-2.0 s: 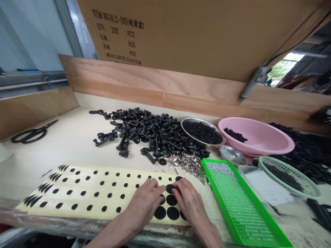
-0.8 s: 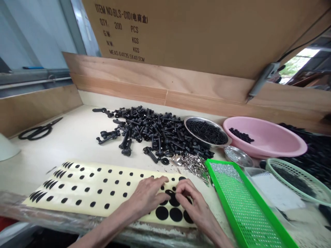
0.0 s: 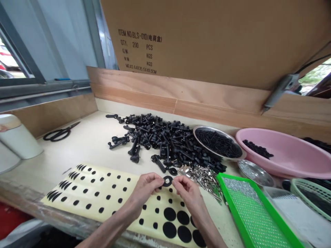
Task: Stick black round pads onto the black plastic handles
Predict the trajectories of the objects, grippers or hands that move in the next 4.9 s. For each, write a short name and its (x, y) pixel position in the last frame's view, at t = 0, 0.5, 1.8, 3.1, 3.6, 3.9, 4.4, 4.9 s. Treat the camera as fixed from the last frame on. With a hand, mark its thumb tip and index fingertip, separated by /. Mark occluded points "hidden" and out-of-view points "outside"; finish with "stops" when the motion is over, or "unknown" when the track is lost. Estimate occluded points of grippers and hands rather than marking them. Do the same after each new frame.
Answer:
black ring pad: (167, 181) (185, 170) (165, 176) (165, 176) (164, 175) (164, 175) (166, 175) (168, 174)
left hand: (165, 179)/(164, 187) (157, 163)/(162, 162) (162, 166)/(165, 170) (162, 166)/(164, 170) (162, 166)/(164, 170) (162, 166)/(164, 170) (164, 167)/(165, 168) (168, 172)/(166, 167)
right hand: (174, 179)/(174, 185) (189, 177)/(188, 180) (171, 177)/(170, 184) (170, 176)/(170, 185) (170, 176)/(170, 184) (170, 176)/(170, 184) (170, 175)/(170, 182) (175, 178)/(171, 180)

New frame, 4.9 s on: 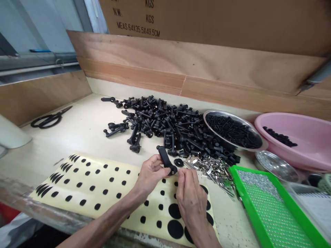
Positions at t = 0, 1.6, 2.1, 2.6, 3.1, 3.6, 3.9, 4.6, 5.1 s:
black ring pad: (175, 211) hidden hidden (177, 211) (170, 201) (150, 171) (151, 172) (169, 158) (173, 165)
black plastic handle: (136, 145) (136, 145) (136, 145) (136, 145) (136, 145) (136, 145) (136, 145) (141, 150) (160, 162)

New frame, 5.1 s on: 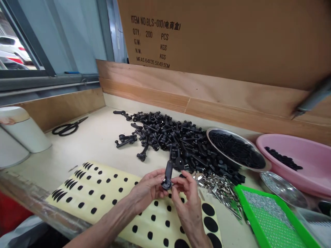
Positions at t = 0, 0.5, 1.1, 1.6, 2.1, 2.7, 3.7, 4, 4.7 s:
black ring pad: (181, 178) (179, 175) (167, 181) (166, 181) (166, 181) (168, 180) (166, 181) (166, 188) hidden
black plastic handle: (168, 175) (163, 173) (162, 171) (161, 170) (161, 170) (162, 169) (161, 169) (163, 174) hidden
left hand: (167, 176)/(168, 173) (163, 174)/(166, 172) (163, 173)/(164, 171) (163, 173)/(164, 171) (163, 173)/(164, 171) (166, 175)/(167, 170) (166, 174)/(166, 171) (168, 178)/(167, 177) (108, 245)/(119, 231)
right hand: (175, 185)/(181, 172) (184, 179)/(184, 188) (173, 182)/(173, 192) (172, 182)/(172, 191) (172, 181)/(172, 191) (173, 182)/(173, 192) (181, 182)/(176, 182) (171, 181)/(170, 185) outside

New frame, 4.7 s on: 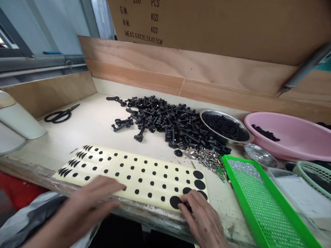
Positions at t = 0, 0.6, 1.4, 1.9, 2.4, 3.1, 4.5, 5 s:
black ring pad: (175, 202) (175, 205) (164, 167) (168, 156) (171, 154) (172, 152) (164, 155) (163, 156)
black plastic handle: (140, 135) (140, 135) (140, 135) (139, 133) (171, 156) (161, 151) (158, 148) (158, 148)
left hand: (114, 200)/(122, 191) (174, 223)/(175, 207) (163, 167)/(161, 173) (144, 136)/(142, 133) (167, 156)/(168, 155) (162, 150)/(165, 150) (160, 148)/(162, 148) (160, 148)/(162, 148)
right hand: (181, 205)/(182, 206) (182, 209)/(181, 213) (171, 167)/(171, 173) (175, 160)/(175, 164) (176, 155)/(173, 159) (178, 154)/(177, 162) (171, 156)/(170, 165) (170, 157)/(170, 166)

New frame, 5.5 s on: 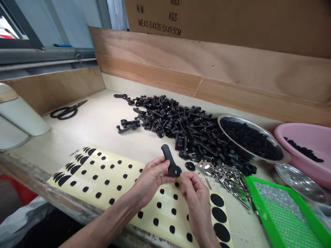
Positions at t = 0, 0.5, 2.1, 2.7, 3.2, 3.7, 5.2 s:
black ring pad: hidden hidden (215, 197) (215, 197) (221, 213) (218, 203) (185, 167)
black plastic handle: (128, 127) (128, 127) (128, 127) (128, 127) (128, 127) (128, 127) (153, 150)
left hand: (171, 161)/(175, 161) (178, 171)/(177, 163) (149, 207)/(152, 193) (206, 205)/(214, 198) (208, 208)/(215, 204) (214, 198)/(211, 205) (150, 153)/(158, 147)
right hand: (183, 173)/(182, 182) (187, 177)/(181, 179) (228, 205)/(224, 205) (224, 200)/(221, 200) (231, 215)/(230, 218) (231, 208)/(226, 210) (191, 174)/(190, 175)

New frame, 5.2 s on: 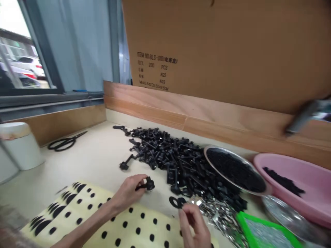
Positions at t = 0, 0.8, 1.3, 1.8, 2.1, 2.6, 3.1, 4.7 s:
black ring pad: (175, 203) (175, 210) (179, 204) (167, 210) (167, 210) (166, 211) (167, 211) (168, 221)
black plastic handle: (145, 184) (171, 203) (160, 200) (162, 197) (161, 197) (160, 196) (161, 196) (164, 209)
left hand: (142, 188)/(150, 181) (172, 207)/(171, 198) (163, 194)/(165, 204) (164, 193)/(166, 202) (164, 194)/(167, 204) (164, 193)/(168, 203) (165, 194)/(169, 202) (170, 207)/(170, 210)
right hand: (180, 211)/(179, 212) (183, 203)/(180, 193) (187, 208)/(187, 223) (175, 211)/(174, 225) (174, 209)/(174, 225) (174, 210)/(174, 225) (174, 210)/(174, 222) (180, 208)/(174, 219)

